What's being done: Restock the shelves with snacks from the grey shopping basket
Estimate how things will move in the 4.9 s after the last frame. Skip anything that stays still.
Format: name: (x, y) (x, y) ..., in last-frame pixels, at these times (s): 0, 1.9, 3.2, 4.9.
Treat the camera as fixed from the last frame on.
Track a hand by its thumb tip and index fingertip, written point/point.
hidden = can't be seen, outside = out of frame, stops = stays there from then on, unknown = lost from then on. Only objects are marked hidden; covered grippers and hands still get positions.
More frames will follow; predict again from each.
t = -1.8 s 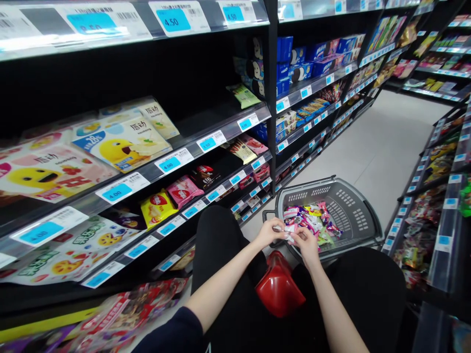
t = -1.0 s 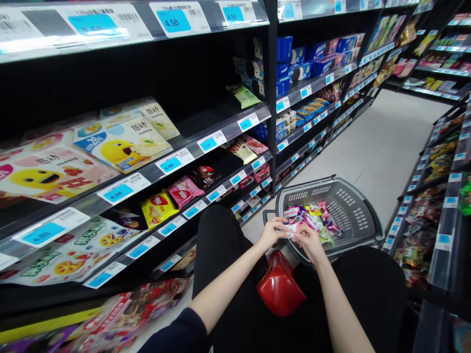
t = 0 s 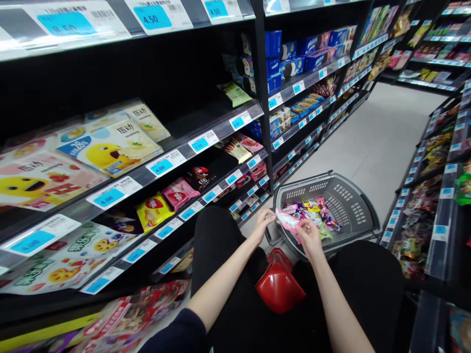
pink and white snack packet: (288, 223) (281, 245) (290, 242) (291, 221)

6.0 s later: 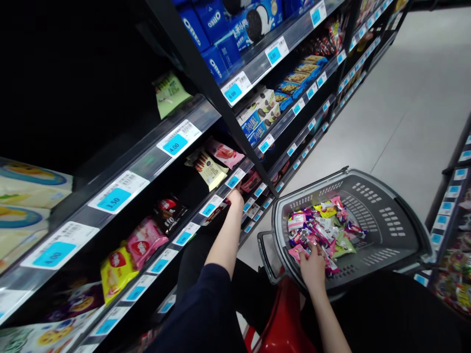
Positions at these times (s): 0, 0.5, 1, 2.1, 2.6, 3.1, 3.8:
pink and white snack packet: hidden (273, 238) (274, 284) (278, 308) (280, 314) (277, 328) (272, 321)
left hand: (236, 180)/(236, 175) (262, 241)/(256, 237) (268, 297)/(269, 275) (270, 296)/(276, 293) (271, 306)/(275, 303) (275, 324)/(284, 308) (274, 308)/(277, 302)
right hand: (303, 249)/(308, 242) (293, 251)/(295, 235) (284, 298)/(281, 263) (286, 312)/(284, 294) (291, 310)/(289, 295) (287, 319)/(286, 306) (296, 328)/(295, 312)

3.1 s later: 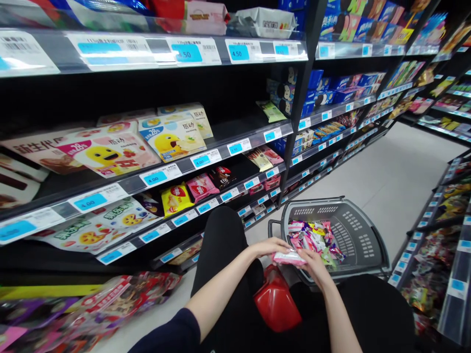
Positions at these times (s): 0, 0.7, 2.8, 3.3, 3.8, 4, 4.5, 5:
pink and white snack packet: (288, 259) (287, 253) (295, 263) (292, 267) (295, 262) (301, 260) (297, 265) (302, 241)
left hand: (291, 252)/(294, 251) (290, 245)/(290, 247) (299, 249)/(296, 258) (301, 255)/(294, 262) (305, 267)/(303, 264) (298, 273)/(296, 259) (301, 267)/(298, 265) (291, 236)/(289, 232)
right hand: (299, 251)/(295, 251) (307, 252)/(304, 250) (304, 243)/(301, 251) (303, 253)/(304, 257) (307, 248)/(308, 256) (304, 249)/(308, 258) (305, 247)/(307, 253) (320, 240)/(316, 246)

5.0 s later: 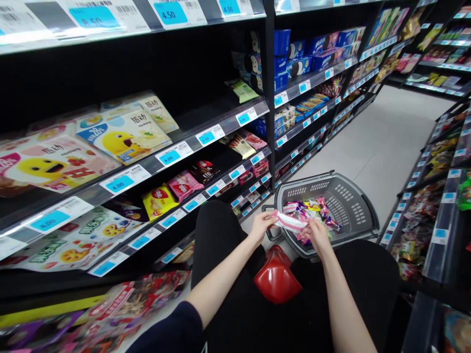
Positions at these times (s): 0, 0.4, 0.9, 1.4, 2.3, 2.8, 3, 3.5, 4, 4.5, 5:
pink and white snack packet: hidden hidden hidden hidden hidden hidden hidden hidden hidden (273, 197) (280, 215)
left hand: (280, 219)/(279, 215) (278, 224)/(279, 223) (260, 177)/(261, 172) (267, 161)/(263, 166) (270, 166)/(265, 169) unknown
right hand: (308, 218)/(305, 224) (298, 229)/(297, 227) (304, 225)/(301, 220) (296, 218)/(298, 207) (294, 214)/(294, 210) (293, 212)/(294, 209) (293, 211)/(293, 208) (292, 209)/(293, 207) (290, 211)/(291, 208) (281, 207)/(281, 202) (289, 218)/(288, 209)

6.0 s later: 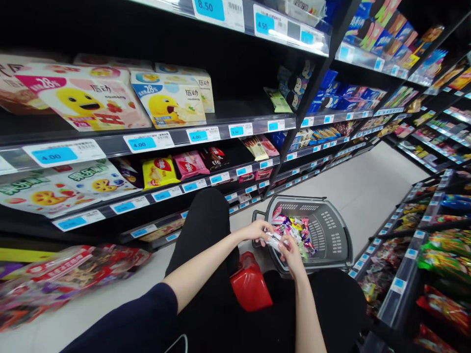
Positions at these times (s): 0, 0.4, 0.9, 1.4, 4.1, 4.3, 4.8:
pink and white snack packet: (275, 241) (280, 233) (283, 229) (283, 230) (277, 231) (277, 231) hidden
pink and white snack packet: hidden hidden hidden hidden (266, 171) (266, 174) (275, 224)
left hand: (270, 241)/(274, 236) (276, 235)/(272, 232) (279, 233)/(274, 233) (276, 222)/(274, 216) (269, 171)/(267, 170) (266, 183)/(266, 176) (269, 231)/(280, 217)
right hand: (279, 243)/(281, 242) (281, 241)/(284, 242) (292, 234)/(296, 236) (292, 235)/(295, 238) (283, 228)/(280, 228) (283, 226)/(280, 227) (284, 221)/(282, 219)

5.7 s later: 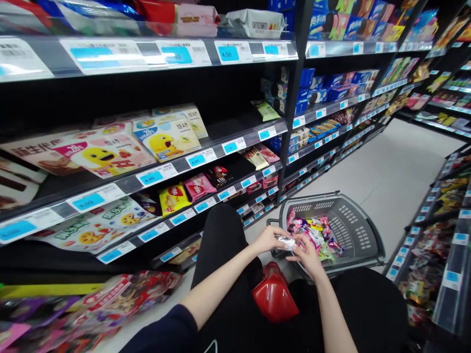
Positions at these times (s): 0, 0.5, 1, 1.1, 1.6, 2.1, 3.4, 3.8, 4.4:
pink and white snack packet: (288, 242) (289, 240) (292, 236) (294, 234) (286, 231) (285, 255) (286, 249) (294, 249) (294, 245)
left hand: (287, 249)/(291, 239) (287, 239)/(284, 236) (289, 243)/(290, 240) (289, 236)/(289, 232) (278, 222)/(278, 215) (288, 243)/(295, 234) (288, 227)/(282, 235) (291, 230)/(284, 233) (290, 237)/(284, 242)
right hand: (293, 246)/(294, 239) (291, 241)/(298, 243) (294, 236)/(293, 237) (297, 235)/(296, 234) (288, 239)/(293, 234) (293, 237)/(290, 240) (283, 238)/(286, 234) (287, 242)/(292, 233) (292, 255)/(288, 250)

